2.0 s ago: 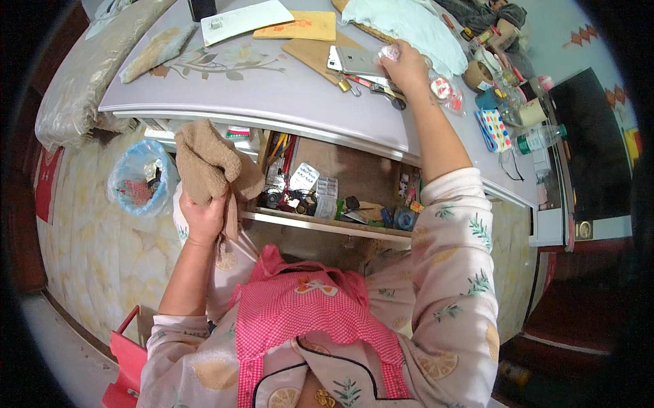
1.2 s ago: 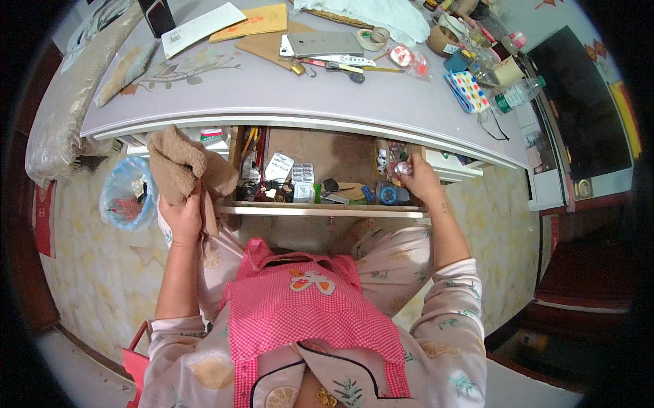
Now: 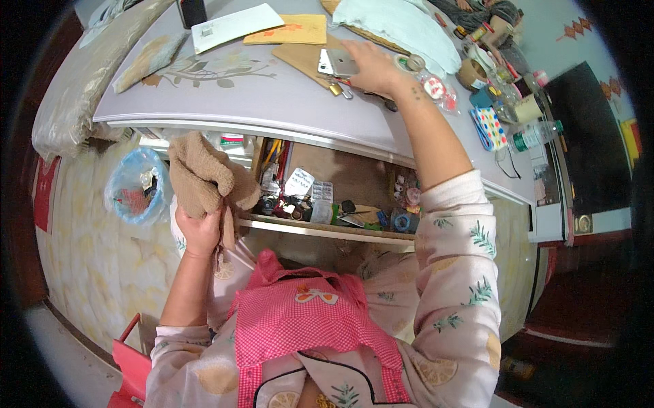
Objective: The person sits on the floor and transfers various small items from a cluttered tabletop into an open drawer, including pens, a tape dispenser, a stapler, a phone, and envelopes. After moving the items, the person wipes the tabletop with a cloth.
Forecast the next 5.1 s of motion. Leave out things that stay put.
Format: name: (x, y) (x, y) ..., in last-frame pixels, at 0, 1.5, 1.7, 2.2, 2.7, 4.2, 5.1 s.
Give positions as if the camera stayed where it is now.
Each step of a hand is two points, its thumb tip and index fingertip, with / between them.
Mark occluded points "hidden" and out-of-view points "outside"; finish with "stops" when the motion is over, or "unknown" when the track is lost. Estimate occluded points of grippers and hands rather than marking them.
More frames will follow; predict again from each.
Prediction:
gray smartphone: (349, 63) (335, 159) (324, 154) hidden hidden hidden hidden
flat white strip with printed markings: (389, 90) (389, 90) (389, 90) (389, 90) (389, 90) (390, 107) (393, 125)
right hand: (350, 78)/(345, 45) (337, 169)/(334, 144) (326, 155)/(329, 140) (333, 156)/(333, 144) (355, 100)/(352, 84) (392, 108)/(388, 98) (395, 132)/(402, 121)

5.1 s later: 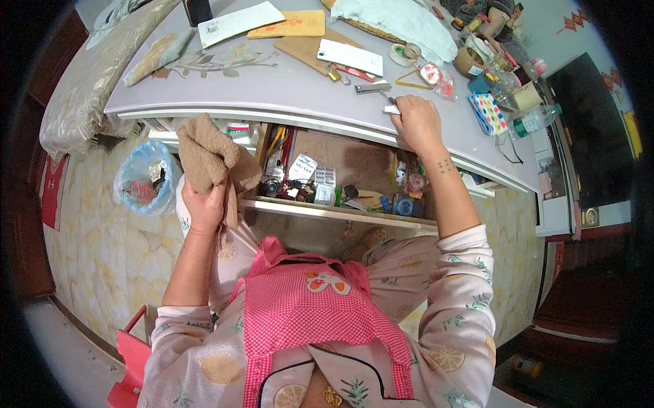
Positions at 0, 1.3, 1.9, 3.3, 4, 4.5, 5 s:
flat white strip with printed markings: (391, 109) (356, 201) stops
metal nail clipper: (373, 88) (373, 88) (360, 123) (365, 184) hidden hidden hidden
small brass padlock with key: (334, 75) (334, 75) (334, 75) (334, 75) (334, 75) (346, 79) (371, 164)
right hand: (394, 117)/(401, 107) (371, 118)/(366, 110) (366, 131)/(366, 114) (370, 186)/(370, 179) (341, 79)/(345, 72) (341, 89)/(349, 81) (376, 173)/(380, 166)

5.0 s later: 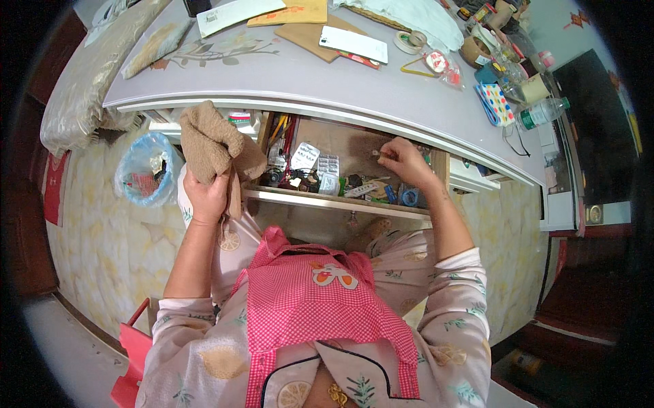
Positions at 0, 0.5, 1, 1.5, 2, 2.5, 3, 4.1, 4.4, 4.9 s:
small brass padlock with key: (376, 153) (374, 169) stops
white smartphone: (354, 44) (354, 44) (354, 44) (347, 41) (351, 49) (332, 161) (334, 130) hidden hidden hidden
red patterned envelope: (361, 60) (361, 60) (361, 60) (361, 60) (361, 60) (361, 60) (361, 60) (357, 46) (362, 44) (310, 177)
right hand: (381, 162)/(385, 155) (381, 172)/(380, 164) (371, 124)/(368, 115) (344, 57)/(357, 33) (348, 67)/(370, 42) (336, 180)/(338, 143) (335, 140)/(344, 121) (354, 63)/(368, 42) (371, 62)/(373, 51) (339, 171)/(323, 153)

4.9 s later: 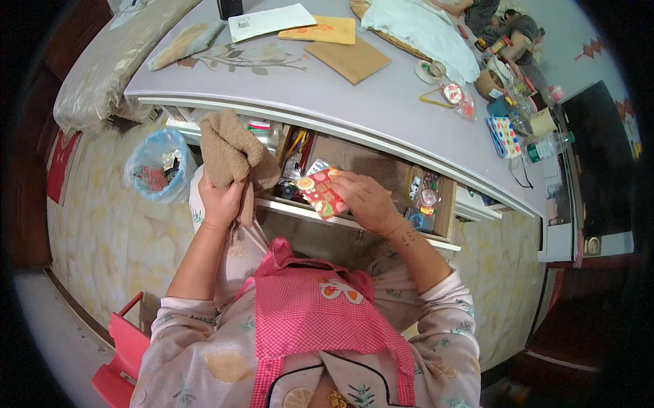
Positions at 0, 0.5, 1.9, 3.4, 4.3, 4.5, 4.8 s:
red patterned envelope: (324, 193) (324, 172) stops
small round pink-and-white container: (452, 93) (452, 93) (451, 90) (428, 196) stops
clear plastic bag with red items: (466, 108) (466, 108) (466, 108) (466, 108) (463, 101) (475, 117) (451, 177)
right hand: (351, 190)/(337, 172) (329, 197)/(324, 182) (446, 100)/(455, 77) (450, 262)/(446, 268) (460, 108)/(478, 103) (477, 122)/(483, 114) (462, 185)/(460, 172)

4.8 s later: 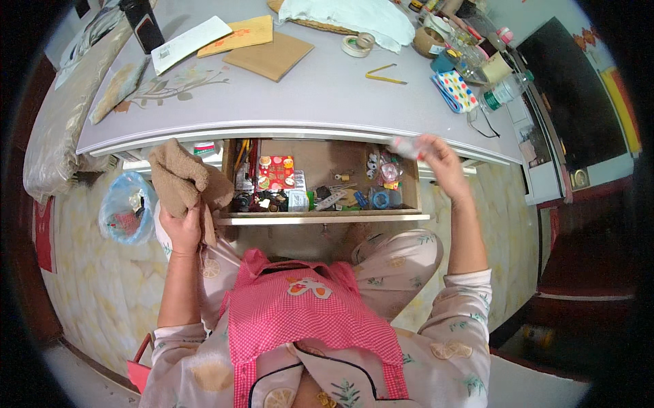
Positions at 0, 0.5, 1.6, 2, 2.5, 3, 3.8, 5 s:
clear plastic bag with red items: (409, 148) (390, 165) stops
stacked tape rolls: (358, 45) (358, 45) (356, 44) (363, 57) (344, 75) (341, 101) (351, 191) (346, 151)
right hand: (423, 153)/(418, 140) (392, 175)/(396, 157) (361, 62)/(357, 46) (363, 68)/(362, 56) (349, 93)/(345, 72) (351, 114)/(340, 93) (360, 199)/(348, 183) (351, 162)/(348, 141)

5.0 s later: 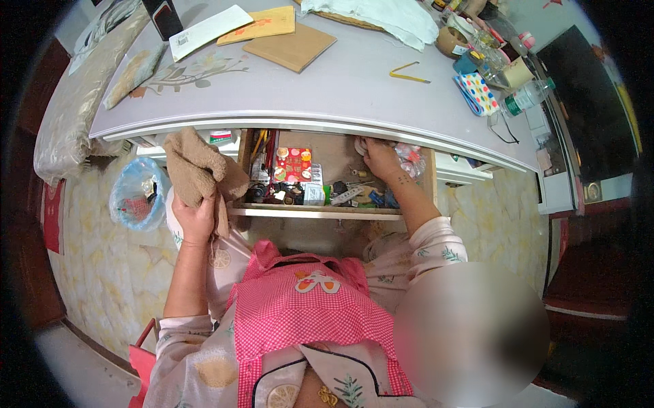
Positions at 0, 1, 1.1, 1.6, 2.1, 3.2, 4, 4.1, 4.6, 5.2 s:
yellow pencil and thin stick: (410, 78) (404, 74) (400, 79) (371, 154) (337, 169) hidden hidden hidden hidden hidden
brown paper notebook: (290, 47) (290, 47) (290, 47) hidden hidden hidden (290, 47) (290, 51) (307, 88) (314, 170)
right hand: (367, 158)/(365, 136) (415, 80)/(410, 76) (412, 85)/(408, 82) (385, 169)/(380, 163) (348, 173)/(343, 166) (330, 155)/(326, 149) (291, 75)/(298, 58) (285, 86)/(297, 62) (332, 118)/(316, 98) (334, 202)/(314, 192)

